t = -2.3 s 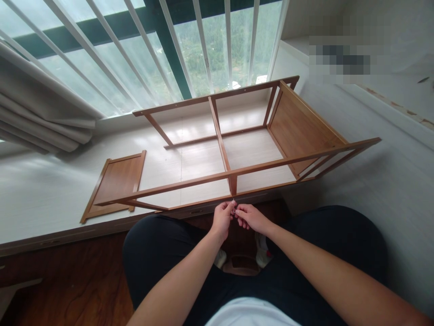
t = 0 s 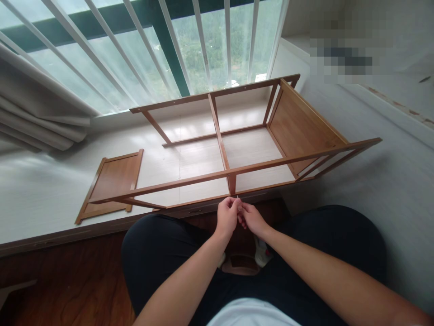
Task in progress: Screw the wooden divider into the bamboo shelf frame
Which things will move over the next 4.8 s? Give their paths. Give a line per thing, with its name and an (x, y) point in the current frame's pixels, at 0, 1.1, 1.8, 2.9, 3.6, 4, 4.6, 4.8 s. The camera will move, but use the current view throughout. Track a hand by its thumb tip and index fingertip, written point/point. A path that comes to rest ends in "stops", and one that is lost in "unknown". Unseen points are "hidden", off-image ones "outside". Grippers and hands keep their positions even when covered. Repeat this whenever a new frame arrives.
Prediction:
left hand: (242, 198)/(241, 205) (234, 200)/(235, 203) stops

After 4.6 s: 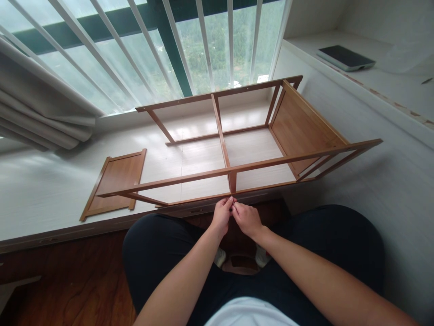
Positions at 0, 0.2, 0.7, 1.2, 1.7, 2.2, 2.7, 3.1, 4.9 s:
left hand: (235, 197)/(236, 201) (235, 197)/(236, 201) (235, 197)/(236, 201) (235, 197)/(236, 201) (235, 197)/(236, 201) (235, 197)/(237, 201) (235, 197)/(237, 201) (235, 197)/(237, 201) (243, 223)/(240, 230)

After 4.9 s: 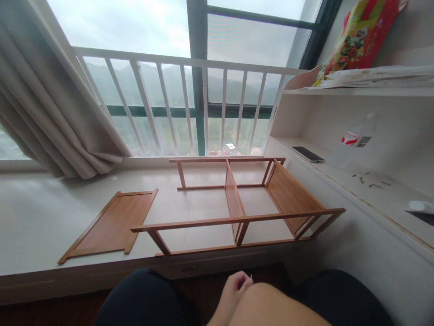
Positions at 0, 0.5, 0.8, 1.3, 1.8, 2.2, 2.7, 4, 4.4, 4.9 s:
bamboo shelf frame: (241, 203) (241, 203) (241, 203) (241, 203) (241, 203) (241, 203) (241, 203) (243, 204) (240, 209) (238, 215)
small metal hex key: (251, 277) (251, 277) (251, 276) (251, 276) (247, 274) (245, 270) (253, 270) hidden hidden hidden

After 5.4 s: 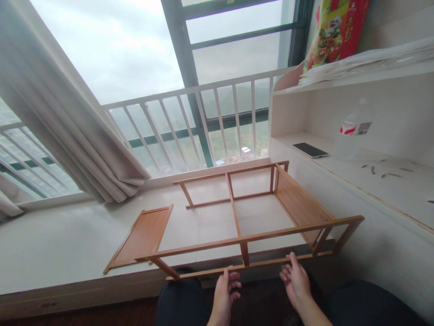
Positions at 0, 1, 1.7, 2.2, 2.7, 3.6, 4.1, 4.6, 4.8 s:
bamboo shelf frame: (244, 222) (244, 216) (243, 216) (242, 219) (238, 222) (235, 225) (227, 233) (223, 226) (222, 220)
left hand: (228, 269)/(232, 272) (220, 187)/(221, 189) (225, 173)/(225, 169) (226, 174)/(220, 174) (222, 178)/(213, 177) (213, 180)/(208, 179) (199, 189)/(198, 190) (187, 184)/(186, 185) (173, 200)/(179, 193)
right hand: (289, 252)/(288, 258) (287, 250)/(284, 257) (288, 249)/(283, 257) (289, 250)/(284, 259) (288, 252)/(283, 262) (286, 253)/(282, 262) (294, 265)/(284, 272) (292, 247)/(280, 255) (284, 234)/(277, 241)

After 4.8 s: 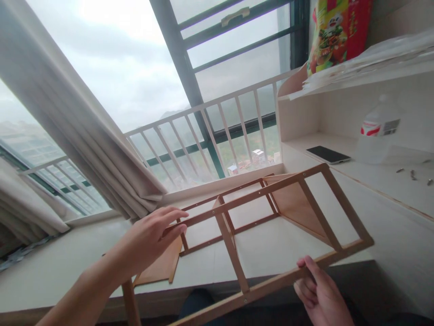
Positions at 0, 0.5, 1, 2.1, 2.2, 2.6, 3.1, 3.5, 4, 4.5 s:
bamboo shelf frame: (236, 240) (225, 223) (227, 226) (240, 220) (241, 220) (238, 220) (235, 216) (240, 207) (241, 199) (246, 197)
left hand: (184, 227)/(190, 218) (182, 274)/(186, 261) (177, 240)/(178, 242) (215, 282)/(216, 274) (219, 281)/(217, 274) (217, 283)/(214, 282) (207, 276)/(204, 279) (205, 256)/(201, 261) (206, 237)/(201, 248) (209, 229)/(202, 243)
right hand: (306, 259)/(299, 265) (279, 217)/(277, 222) (269, 192)/(273, 199) (307, 237)/(310, 233) (305, 235)/(307, 237) (306, 234)/(308, 237) (310, 231)/(315, 240) (307, 213)/(314, 222) (301, 201)/(308, 209) (303, 197)/(311, 205)

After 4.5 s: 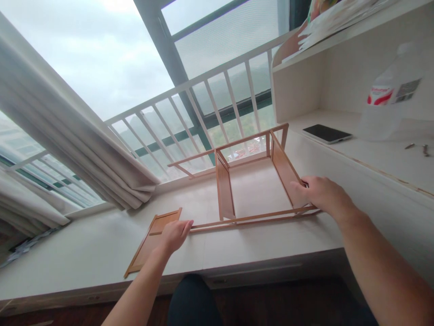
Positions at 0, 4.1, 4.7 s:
bamboo shelf frame: (232, 186) (232, 207) (232, 207)
small metal screw: hidden (421, 126) (239, 236)
right hand: (294, 183)/(303, 192) (423, 131)/outside (242, 242)/(244, 238)

